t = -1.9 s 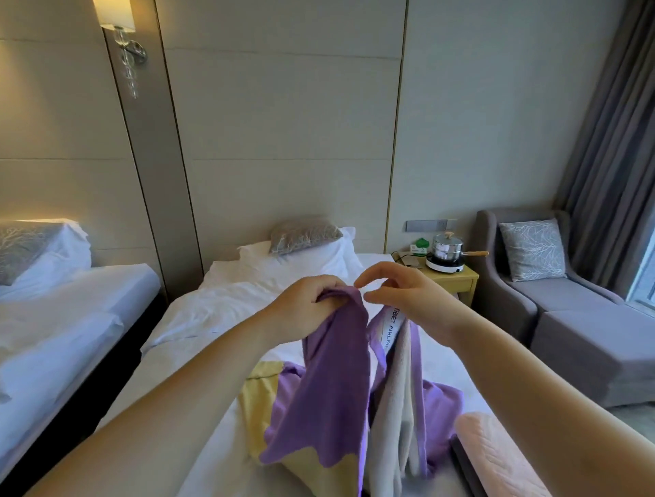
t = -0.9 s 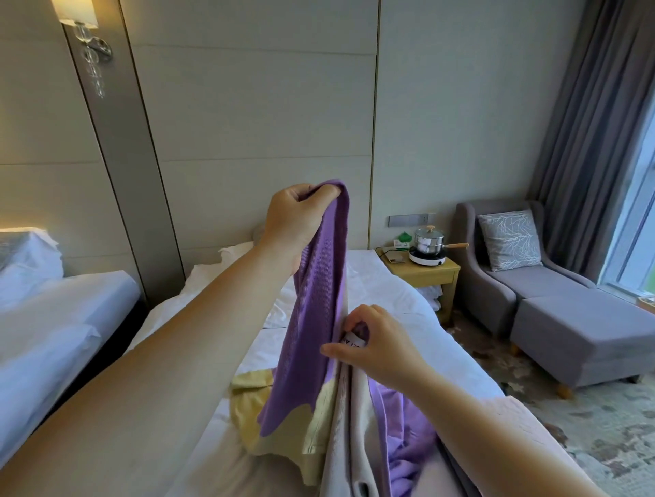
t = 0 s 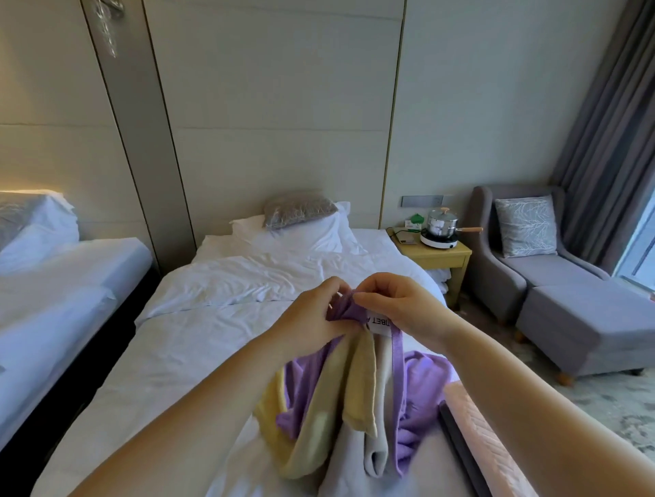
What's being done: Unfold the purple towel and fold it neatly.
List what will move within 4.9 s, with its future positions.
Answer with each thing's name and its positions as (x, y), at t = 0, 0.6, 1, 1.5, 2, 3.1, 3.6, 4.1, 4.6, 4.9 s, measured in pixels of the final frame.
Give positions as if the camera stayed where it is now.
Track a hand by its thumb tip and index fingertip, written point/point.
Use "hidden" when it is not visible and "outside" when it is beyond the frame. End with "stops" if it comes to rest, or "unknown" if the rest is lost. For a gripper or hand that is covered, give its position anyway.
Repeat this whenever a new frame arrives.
purple, yellow and beige towel: (353, 389) (359, 362) (355, 359) (368, 369) (405, 405) (449, 437) (408, 416) (382, 429) (374, 448) (378, 458)
left hand: (358, 324)/(351, 295) (344, 226)/(356, 230) (332, 223)/(350, 226) (345, 310)/(348, 300) (442, 385)/(443, 371) (546, 363)/(552, 372) (470, 327)/(472, 328) (401, 485)/(392, 486) outside (358, 438)/(352, 419)
right hand: (353, 298)/(355, 302) (396, 286)/(389, 275) (343, 295)/(354, 275) (384, 267)/(386, 271) (481, 331)/(487, 335) (566, 399)/(566, 392) (466, 340)/(458, 332) (507, 414)/(495, 415) outside outside

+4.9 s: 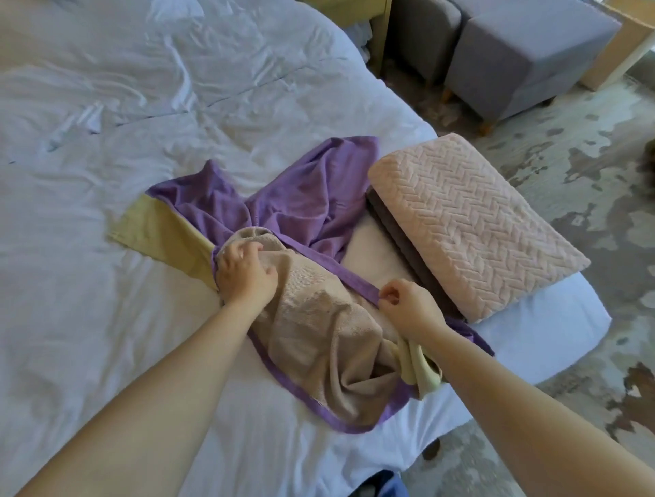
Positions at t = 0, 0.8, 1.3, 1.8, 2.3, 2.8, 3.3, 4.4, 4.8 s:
purple, yellow and beige towel: (297, 277) (249, 243) (63, 233) (150, 234) (200, 219) outside hidden hidden outside
left hand: (270, 264)/(258, 245) (188, 230)/(168, 215) (64, 219)/(34, 186) (153, 213)/(151, 174) (51, 197)/outside unknown
right hand: (383, 300)/(379, 297) (279, 173)/(267, 172) outside outside outside unknown

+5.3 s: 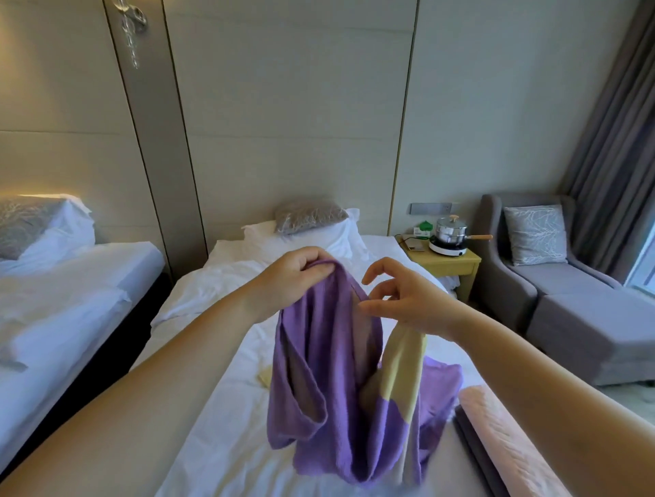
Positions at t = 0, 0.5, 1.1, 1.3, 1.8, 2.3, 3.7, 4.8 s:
purple, yellow and beige towel: (348, 384) (337, 360) (334, 341) (333, 374) (351, 366) (336, 352) (353, 370) (350, 370)
left hand: (334, 264)/(343, 272) (323, 203)/(334, 197) (243, 209)/(248, 210) (328, 295)/(324, 264) (310, 260)/(315, 257) (273, 245)/(284, 248) (344, 258)/(354, 258) (352, 235)/(341, 256)
right hand: (356, 306)/(364, 285) (349, 298)/(338, 289) (367, 264)/(368, 264) (348, 289)/(348, 288) (404, 311)/(408, 305) (393, 278)/(404, 275) (368, 278)/(371, 274) (348, 293)/(351, 288)

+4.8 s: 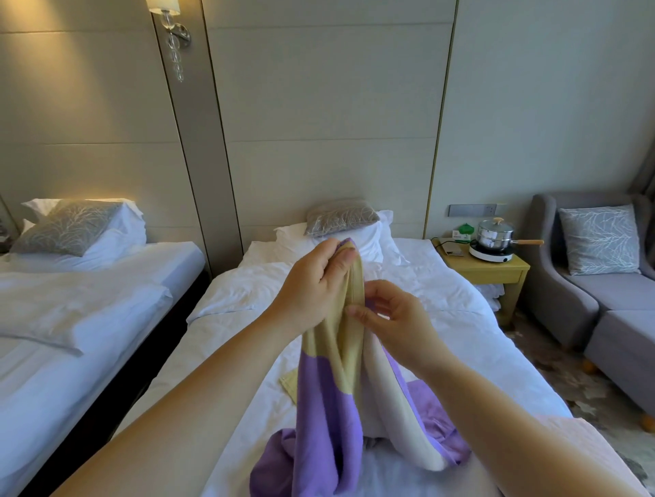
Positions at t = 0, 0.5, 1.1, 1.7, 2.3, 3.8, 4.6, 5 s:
purple, yellow and beige towel: (343, 395) (307, 356) (291, 364) (273, 350) (300, 397) (300, 379) (323, 356) (313, 343)
left hand: (351, 248)/(340, 270) (245, 182)/(239, 214) (245, 171)/(256, 198) (229, 161)/(249, 180) (333, 302)/(340, 298) (265, 252)/(255, 243) (339, 211)/(328, 225) (276, 205)/(264, 213)
right hand: (349, 309)/(352, 303) (353, 298)/(358, 309) (330, 337)/(334, 341) (319, 336)/(323, 348) (322, 304)/(328, 315) (368, 290)/(365, 295) (383, 330)/(376, 328) (397, 298)/(389, 302)

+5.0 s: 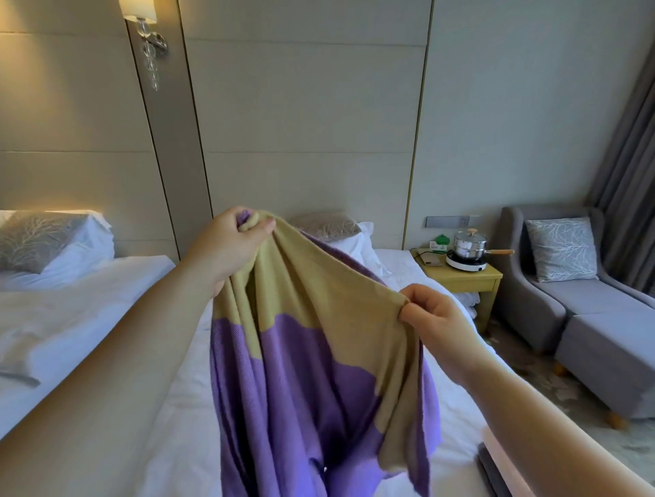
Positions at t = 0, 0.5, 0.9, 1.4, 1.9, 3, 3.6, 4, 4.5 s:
purple, yellow and beige towel: (317, 364) (344, 422) (331, 397) (330, 409) (344, 447) (344, 435) (327, 472) (326, 464) (337, 449)
left hand: (275, 219)/(262, 228) (367, 314)/(364, 318) (345, 259)/(347, 258) (269, 292)/(270, 291) (365, 359)/(360, 367) (349, 343)/(334, 342) (296, 340)/(289, 343) (310, 333)/(315, 336) (352, 345)/(343, 326)
right hand: (402, 314)/(394, 318) (380, 317)/(369, 317) (394, 367)/(406, 372) (401, 344)/(424, 343) (369, 364)/(374, 363) (398, 332)/(390, 321) (398, 357)/(390, 357) (376, 363)/(374, 359) (367, 366)/(359, 358)

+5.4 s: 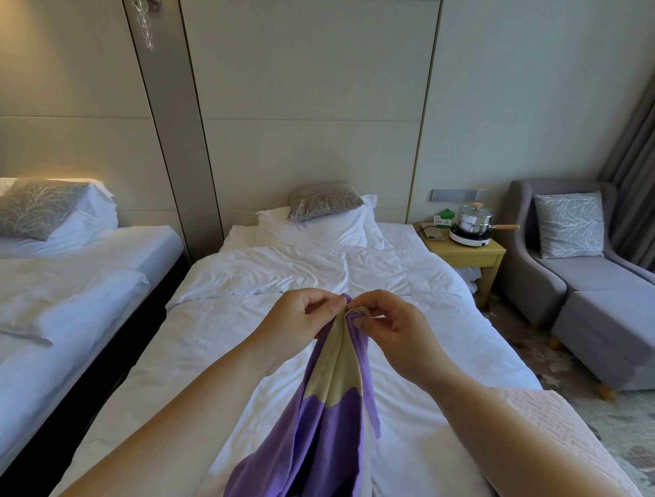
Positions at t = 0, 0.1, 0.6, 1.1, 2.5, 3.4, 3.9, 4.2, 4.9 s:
purple, yellow and beige towel: (327, 410) (328, 411) (322, 410) (315, 404) (310, 346) (312, 375) (307, 372) (309, 374) (312, 329)
left hand: (347, 303)/(354, 301) (354, 325)/(356, 303) (345, 304)/(354, 305) (346, 303)/(351, 285) (252, 212)/(266, 217) (333, 290)/(320, 290) (291, 294)/(276, 294) (289, 297)/(266, 299) (175, 162)/(175, 198)
right hand: (354, 319)/(350, 309) (355, 319)/(358, 305) (352, 317)/(353, 306) (352, 311)/(350, 311) (396, 282)/(411, 288) (370, 342)/(366, 314) (393, 284)/(410, 301) (399, 280)/(419, 292) (483, 262)/(478, 256)

